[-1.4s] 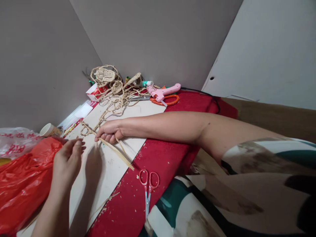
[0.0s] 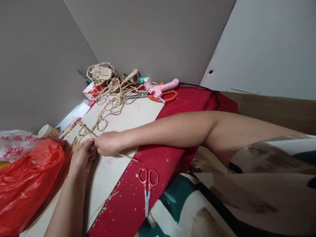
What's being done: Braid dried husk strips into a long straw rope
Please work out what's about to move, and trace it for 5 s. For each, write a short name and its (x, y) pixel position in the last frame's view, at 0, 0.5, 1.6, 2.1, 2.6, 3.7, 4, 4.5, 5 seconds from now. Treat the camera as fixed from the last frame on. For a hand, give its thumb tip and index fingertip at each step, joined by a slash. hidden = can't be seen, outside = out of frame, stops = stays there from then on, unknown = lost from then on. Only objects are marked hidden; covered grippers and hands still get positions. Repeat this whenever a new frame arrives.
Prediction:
thin dried husk strip: hidden hidden hidden (66, 164) (74, 169) (118, 172) (131, 144) (129, 143) (127, 160)
left hand: (96, 140)/(92, 148) (96, 140)/(96, 142) (106, 148)/(105, 149) (66, 176)/(60, 187) (70, 168)/(69, 171) (99, 144)/(99, 146) (92, 143)/(91, 140) (97, 142)/(97, 144) (96, 141)/(97, 147)
right hand: (100, 151)/(102, 152) (88, 133)/(97, 136) (96, 142)/(100, 141) (95, 141)/(98, 140) (96, 141)/(99, 138) (97, 143)/(102, 142) (96, 142)/(98, 143) (97, 143)/(100, 143) (98, 141)/(102, 146)

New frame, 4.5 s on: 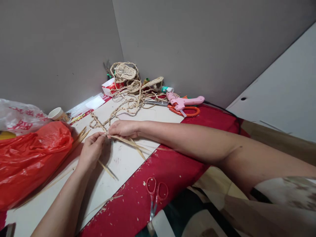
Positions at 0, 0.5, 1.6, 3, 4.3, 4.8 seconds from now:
thin dried husk strip: (141, 146) (134, 162) hidden hidden hidden hidden
left hand: (109, 136)/(108, 138) (108, 135)/(107, 141) (110, 138)/(105, 145) (107, 138)/(106, 145) unknown
right hand: (108, 136)/(111, 137) (109, 135)/(111, 141) (111, 148)/(114, 150) (108, 136)/(113, 137) (106, 139)/(106, 142) (107, 140)/(106, 143)

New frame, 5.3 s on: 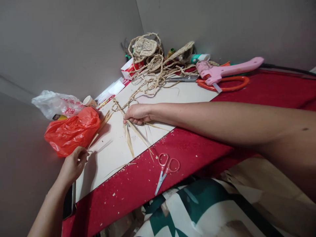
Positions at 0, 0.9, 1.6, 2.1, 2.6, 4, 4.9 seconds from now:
thin dried husk strip: (99, 149) (120, 149) (111, 168) (123, 143) hidden hidden hidden
left hand: (90, 155)/(88, 156) (113, 149)/(115, 145) (116, 134)/(112, 133) (125, 122)/(124, 123) (123, 121)/(122, 121) (125, 119)/(124, 126) (124, 120)/(125, 125)

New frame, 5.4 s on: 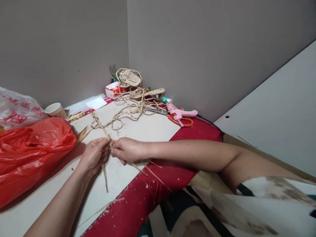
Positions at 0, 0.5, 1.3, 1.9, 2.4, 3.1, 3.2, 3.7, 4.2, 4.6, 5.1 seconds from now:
braided straw rope: (102, 126) (102, 126) (102, 125) (104, 125) (105, 125) (106, 125) stops
left hand: (112, 139)/(106, 148) (112, 140)/(107, 146) (113, 140)/(111, 145) (114, 140)/(113, 145) (113, 146)/(112, 147) (118, 150)/(115, 153) (111, 142)/(109, 142) (117, 142)/(116, 145) (116, 139)/(113, 145) stops
right hand: (115, 154)/(118, 161) (123, 143)/(125, 151) (111, 143)/(114, 142) (109, 142)/(116, 146) (112, 140)/(116, 145) (112, 144)/(117, 145) (112, 142)/(115, 145) (115, 141)/(117, 144) (117, 141)/(120, 145) (119, 140)/(121, 145) (117, 146)/(118, 153)

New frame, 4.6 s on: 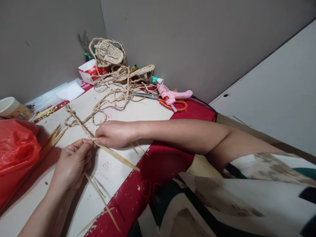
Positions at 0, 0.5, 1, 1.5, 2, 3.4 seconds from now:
right hand: (100, 141)/(103, 146) (96, 151)/(99, 158) (99, 187)/(113, 183) (82, 142)/(97, 148) (90, 144)/(101, 144) (97, 149)/(101, 152)

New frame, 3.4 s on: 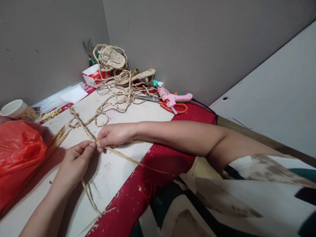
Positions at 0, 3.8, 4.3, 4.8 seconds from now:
braided straw rope: (83, 124) hidden hidden (74, 124)
wide dried corn husk leaf: hidden outside (88, 204) (124, 170)
right hand: (100, 149)/(103, 153) outside (31, 186)/(57, 171) (111, 156)/(108, 150)

